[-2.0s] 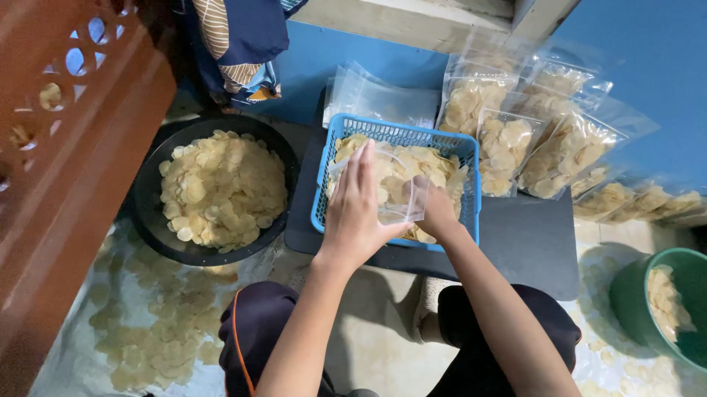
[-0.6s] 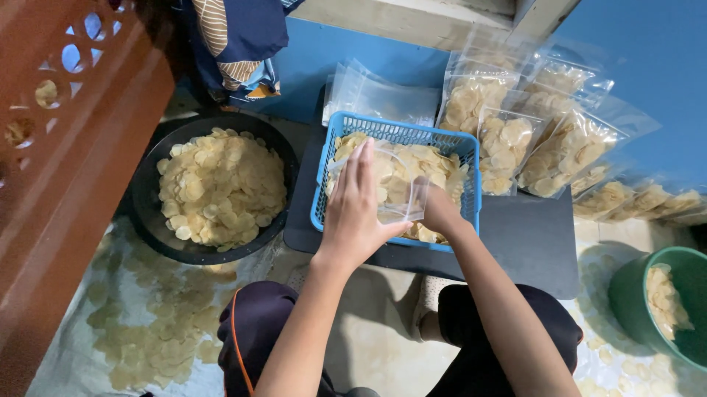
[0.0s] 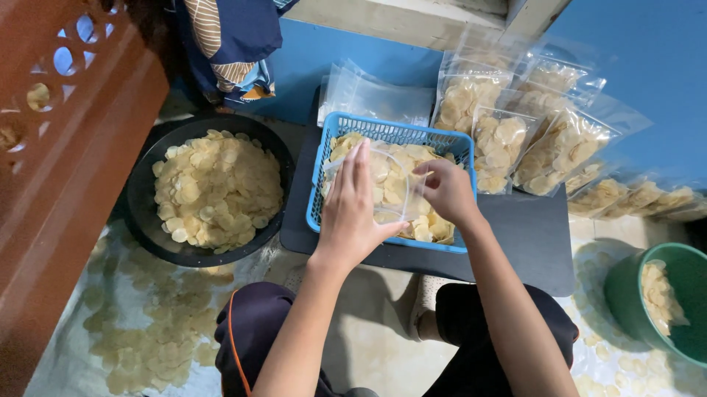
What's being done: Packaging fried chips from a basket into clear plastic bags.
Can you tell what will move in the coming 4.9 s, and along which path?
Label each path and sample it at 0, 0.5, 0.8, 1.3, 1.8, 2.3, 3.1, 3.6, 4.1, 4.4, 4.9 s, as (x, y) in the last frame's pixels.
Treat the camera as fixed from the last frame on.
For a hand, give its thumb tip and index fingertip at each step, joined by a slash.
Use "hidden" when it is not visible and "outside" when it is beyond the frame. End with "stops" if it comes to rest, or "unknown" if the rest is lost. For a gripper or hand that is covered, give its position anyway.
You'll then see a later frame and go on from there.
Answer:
small bunch of pale yellow chips: (426, 182) (454, 152) hidden hidden hidden hidden hidden hidden hidden hidden hidden
small bunch of pale yellow chips: hidden hidden hidden hidden hidden (436, 181) (448, 159) hidden hidden hidden hidden
right hand: (413, 192)/(417, 177) (466, 151)/(479, 146) (443, 161)/(450, 153) (437, 204)/(425, 196) (429, 215)/(430, 191) (435, 194)/(433, 173) (442, 168)/(476, 155) (460, 170)/(457, 166) (445, 200)/(443, 195) (450, 186)/(450, 175) (439, 207)/(444, 203)

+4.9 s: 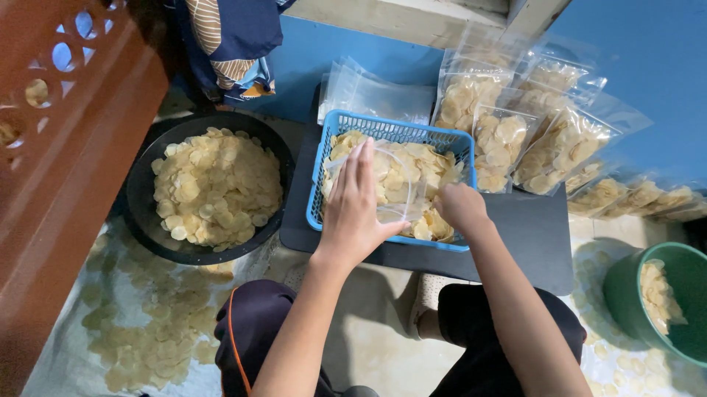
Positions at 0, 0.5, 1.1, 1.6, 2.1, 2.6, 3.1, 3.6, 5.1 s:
right hand: (439, 205)/(444, 201) (444, 199)/(444, 200) (434, 203)/(433, 203) (439, 196)/(445, 194) (449, 159)/(458, 156) (426, 161)/(429, 149) (419, 211)/(428, 201) (423, 200)/(423, 198) (471, 143)/(459, 145)

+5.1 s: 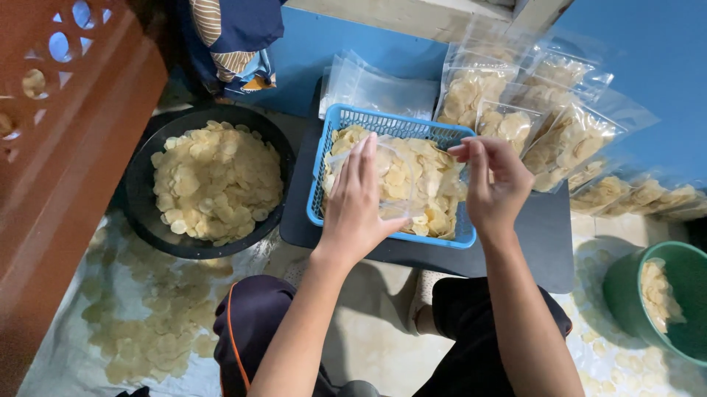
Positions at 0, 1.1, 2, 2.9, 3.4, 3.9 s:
right hand: (474, 140)/(461, 142) (410, 222)/(412, 206) (462, 153)/(491, 151) (458, 158)/(463, 152) (437, 216)/(437, 213) (439, 220)/(435, 219)

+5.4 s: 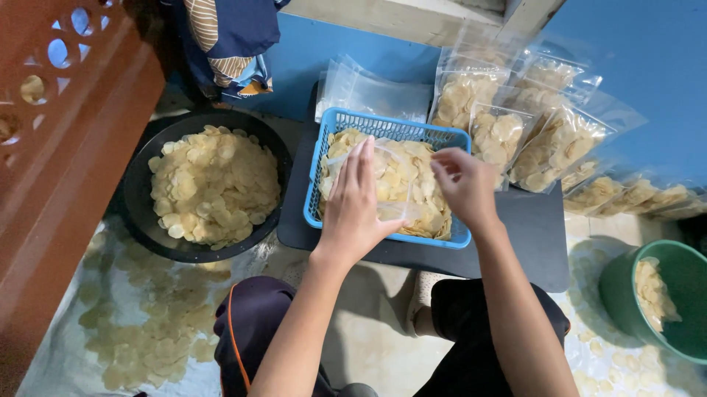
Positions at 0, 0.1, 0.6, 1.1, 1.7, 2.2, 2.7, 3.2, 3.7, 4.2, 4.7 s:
right hand: (432, 167)/(433, 156) (422, 186)/(422, 188) (407, 206)/(414, 194) (410, 197)/(411, 188) (411, 210)/(416, 196) (450, 151)/(449, 144) (444, 149)/(445, 133) (426, 199)/(430, 195) (431, 189)/(430, 188) (432, 214)/(430, 211) (432, 209)/(433, 208)

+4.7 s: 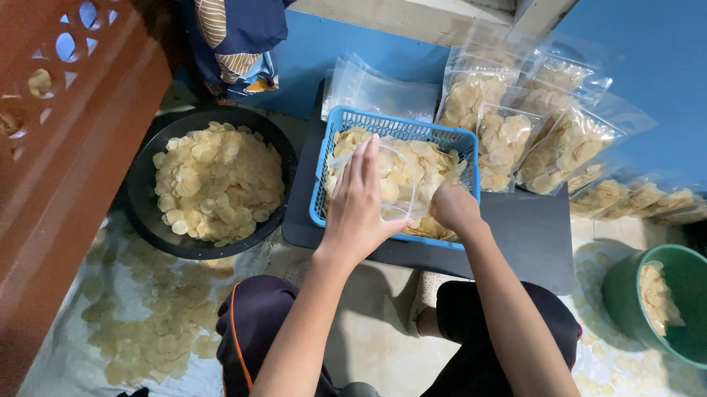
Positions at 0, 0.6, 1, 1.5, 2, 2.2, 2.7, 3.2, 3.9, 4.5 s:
right hand: (437, 209)/(438, 208) (438, 166)/(471, 139) (456, 157)/(462, 147) (441, 214)/(439, 212) (435, 228)/(438, 215) (431, 228)/(432, 215) (449, 170)/(456, 161) (430, 165)/(428, 169) (431, 208)/(437, 198) (405, 190)/(399, 165)

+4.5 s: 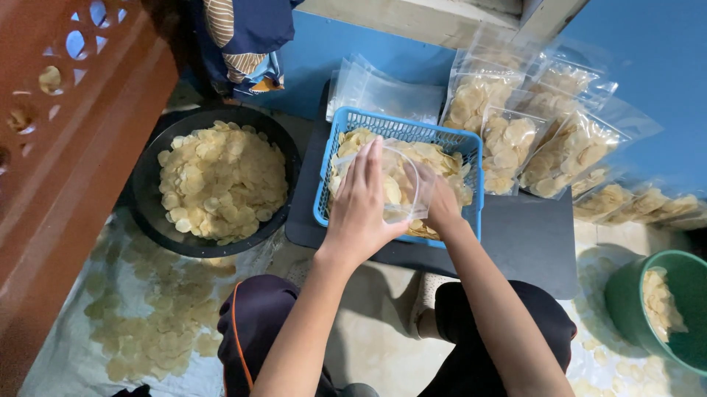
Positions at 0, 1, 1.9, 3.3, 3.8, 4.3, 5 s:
clear zip-top plastic bag: (392, 182) (396, 182) (392, 182) (397, 183) (402, 182) (397, 181) (437, 172)
small bunch of pale yellow chips: hidden hidden hidden (462, 148) (446, 158) hidden hidden
left hand: (402, 217)/(380, 138) (407, 222)/(384, 140) (403, 218)/(382, 137) (405, 223)/(386, 142) (408, 223)/(387, 142) (407, 222)/(383, 140) (420, 181)/(352, 133)
right hand: (408, 191)/(403, 166) (437, 167)/(441, 150) (400, 204)/(408, 190) (470, 146)/(473, 135) (449, 156)/(458, 144) (442, 158)/(440, 150) (512, 181)/(491, 152)

